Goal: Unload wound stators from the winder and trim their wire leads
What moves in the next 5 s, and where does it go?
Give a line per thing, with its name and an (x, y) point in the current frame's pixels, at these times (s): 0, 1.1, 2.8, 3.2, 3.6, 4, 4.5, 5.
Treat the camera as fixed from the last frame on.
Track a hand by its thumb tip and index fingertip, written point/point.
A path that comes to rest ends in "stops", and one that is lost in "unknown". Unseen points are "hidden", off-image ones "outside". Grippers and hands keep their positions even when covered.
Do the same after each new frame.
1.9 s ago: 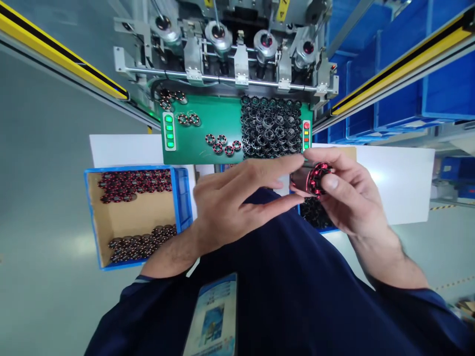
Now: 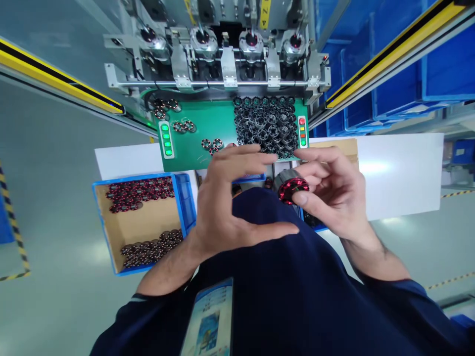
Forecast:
red-wound stator: (291, 186) (287, 194) (285, 198) (298, 189) (295, 184) (286, 187) (277, 203) (250, 218)
left hand: (292, 214)/(270, 171) (306, 207)/(312, 180) (291, 212)/(304, 197) (293, 202)/(312, 197) (290, 188)/(302, 194) (287, 196)/(296, 182) (278, 206)/(285, 194) (236, 227)/(246, 240)
right hand: (290, 203)/(296, 158) (307, 205)/(315, 200) (310, 213)/(315, 191) (301, 217)/(315, 215) (327, 204)/(321, 202) (311, 208)/(334, 201) (290, 211)/(312, 213) (244, 231)/(260, 231)

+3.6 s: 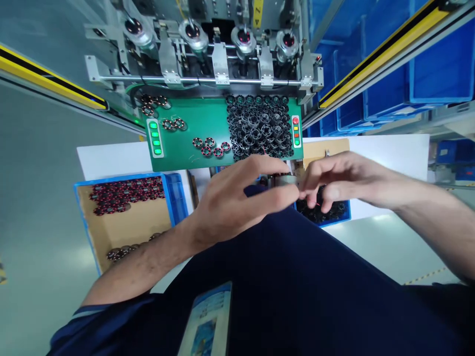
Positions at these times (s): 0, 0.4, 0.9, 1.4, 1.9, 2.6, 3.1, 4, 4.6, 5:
red-wound stator: (285, 184) (277, 187) (268, 203) (241, 219) (179, 182) (193, 153) stops
copper-wound stator: (168, 125) (168, 125) (168, 125) (168, 125) (168, 125) (163, 126) (205, 187) (304, 188) (295, 200) (288, 199)
left hand: (281, 188)/(292, 194) (278, 196)/(287, 182) (269, 207)/(275, 194) (224, 230)/(235, 243) (183, 185)/(177, 174) (151, 122)/(160, 127) (194, 196)/(173, 169) (257, 188)/(258, 186) (267, 181)/(265, 182) (267, 195)/(266, 199)
right hand: (317, 204)/(312, 202) (301, 208)/(325, 200) (281, 212)/(303, 213) (232, 234)/(250, 232) (222, 201)/(231, 197) (225, 218)/(229, 214) (192, 194)/(212, 155) (300, 206)/(305, 163) (292, 216)/(290, 172) (285, 222)/(287, 180)

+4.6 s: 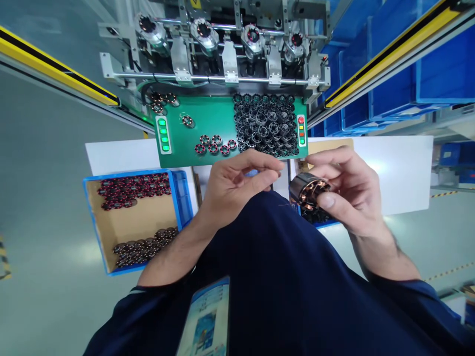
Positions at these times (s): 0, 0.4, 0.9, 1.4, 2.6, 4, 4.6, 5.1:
copper-wound stator: (310, 191) (301, 192) (290, 202) (273, 194) (263, 185) (296, 218) (294, 201) (297, 205)
left hand: (284, 171)/(279, 174) (282, 186)/(280, 191) (303, 227)/(307, 184) (297, 208)/(291, 181) (293, 199)/(290, 191) (288, 218)/(306, 219) (290, 213)/(308, 213) (286, 212)/(301, 224)
right hand: (311, 204)/(308, 163) (302, 211)/(304, 170) (285, 223)/(285, 162) (333, 184)/(331, 174) (286, 201)/(285, 192) (292, 228)/(312, 233) (296, 228)/(313, 227) (297, 219)/(306, 224)

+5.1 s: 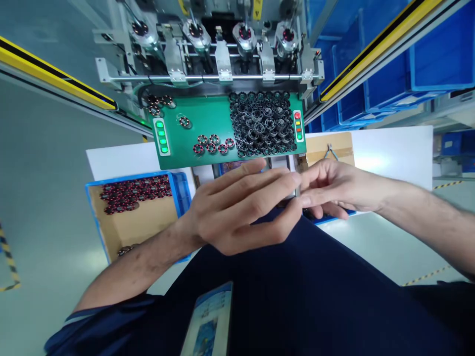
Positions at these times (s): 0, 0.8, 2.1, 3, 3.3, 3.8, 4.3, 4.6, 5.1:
copper-wound stator: (292, 191) (259, 181) (187, 144) stops
copper-wound stator: (185, 122) (185, 122) (185, 122) (285, 167) (299, 168) (313, 166) (307, 177) (299, 183) (295, 175)
left hand: (282, 198)/(297, 209) (260, 185)/(266, 169) (178, 136)/(175, 122) (243, 190)/(216, 124) (263, 175)/(265, 172) (261, 176)/(259, 175) (286, 161)/(279, 169) (299, 172)/(297, 171) (291, 191)/(267, 157)
right hand: (292, 202)/(303, 211) (283, 194)/(307, 190) (232, 197)/(241, 203) (235, 145)/(235, 130) (275, 144)/(266, 149) (315, 162)/(316, 138) (320, 163)/(304, 130) (301, 183)/(293, 132) (304, 167)/(302, 117)

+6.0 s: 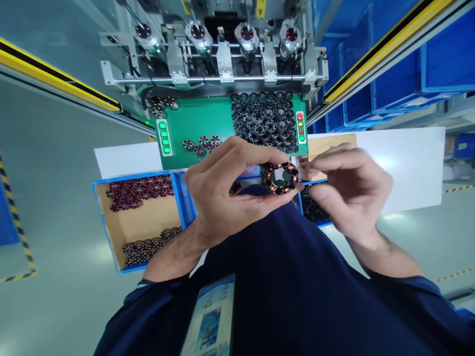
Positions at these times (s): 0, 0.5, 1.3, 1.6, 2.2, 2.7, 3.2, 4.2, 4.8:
copper-wound stator: (281, 177) (283, 178) (270, 177) (288, 170) (280, 193) (279, 190) (286, 198) (301, 207) (293, 203)
left hand: (310, 182)/(288, 161) (309, 189)/(294, 163) (277, 185)/(289, 179) (278, 174)/(283, 168) (282, 202)/(297, 190) (281, 199)/(297, 187) (288, 202)/(305, 200) (305, 214)/(313, 229) (307, 202)/(335, 195)
right hand: (305, 180)/(310, 166) (306, 191)/(309, 186) (282, 185)/(281, 183) (295, 185)/(300, 191) (318, 194)/(309, 189) (299, 214)/(336, 212) (297, 213)/(320, 215) (329, 215)/(319, 226) (338, 196)/(346, 187)

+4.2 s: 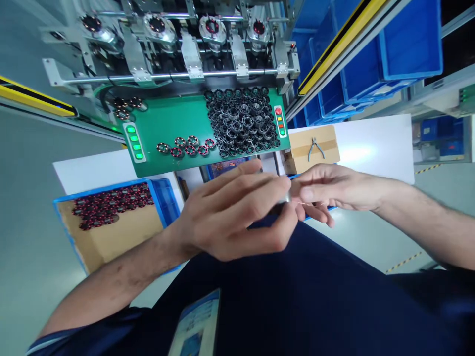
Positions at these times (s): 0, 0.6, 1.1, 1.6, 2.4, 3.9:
copper-wound stator: (283, 197) (287, 189) (269, 186) (254, 197) (166, 254) (171, 222)
blue-handled wire cutters: (315, 146) (315, 146) (315, 146) (295, 161) (145, 274) (122, 257)
left hand: (278, 199)/(287, 213) (284, 189)/(306, 177) (274, 188)/(278, 188) (269, 193)/(262, 200) (184, 248)/(167, 262) (156, 222)/(181, 225)
right hand: (299, 196)/(297, 212) (317, 182)/(324, 172) (303, 160)/(319, 149) unknown

